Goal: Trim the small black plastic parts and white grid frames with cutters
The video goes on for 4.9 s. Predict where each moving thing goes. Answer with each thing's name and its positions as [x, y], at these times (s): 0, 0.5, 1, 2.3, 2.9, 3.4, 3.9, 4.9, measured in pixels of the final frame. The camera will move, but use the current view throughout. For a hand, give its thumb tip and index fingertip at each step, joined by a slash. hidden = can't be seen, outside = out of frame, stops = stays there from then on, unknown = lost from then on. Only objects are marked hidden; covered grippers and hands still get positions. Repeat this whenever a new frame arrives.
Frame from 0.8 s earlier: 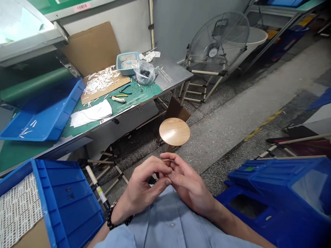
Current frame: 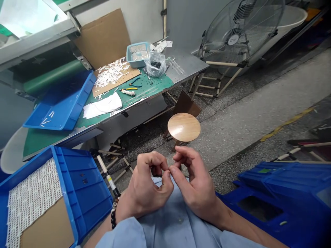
left hand: [166, 174]/[159, 165] [162, 170]/[157, 166] [161, 167]/[155, 160] [158, 170]/[154, 166] stops
right hand: [174, 169]/[176, 149] [167, 167]/[165, 149] [168, 166]/[165, 153] [160, 168]/[151, 162] [159, 171]/[149, 164] [158, 171]/[149, 166] [159, 174]/[151, 168] [158, 174]/[151, 169]

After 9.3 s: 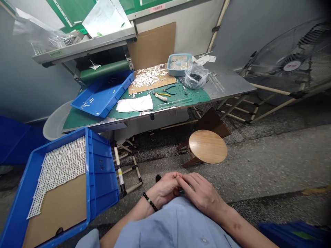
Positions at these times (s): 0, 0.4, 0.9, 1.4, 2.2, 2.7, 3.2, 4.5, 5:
left hand: [188, 186]/[183, 181] [187, 188]/[186, 182] [190, 193]/[189, 183] [191, 194]/[185, 186] [191, 195]/[186, 187] [191, 187]/[193, 182] [196, 203]/[204, 205] unknown
right hand: [184, 186]/[177, 179] [184, 188]/[177, 181] [184, 190]/[179, 185] [183, 191]/[178, 185] [183, 189]/[178, 183] [196, 186]/[198, 168] [202, 200]/[199, 176] unknown

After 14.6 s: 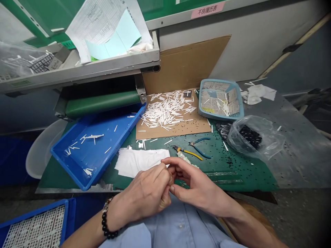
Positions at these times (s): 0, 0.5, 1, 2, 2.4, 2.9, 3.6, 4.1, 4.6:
left hand: [164, 185]/[167, 190] [154, 177]/[159, 180] [162, 185]/[167, 188] [164, 188]/[167, 195] [168, 199]/[171, 204] [163, 193]/[170, 197] [169, 193]/[172, 198] [163, 194]/[170, 196] [168, 193]/[170, 200]
right hand: [172, 186]/[161, 163] [169, 194]/[163, 167] [166, 184]/[165, 162] [170, 192]/[164, 166] [172, 207]/[161, 172] [171, 194]/[165, 168] [172, 199]/[162, 168] [171, 194]/[164, 167] [172, 198]/[163, 168]

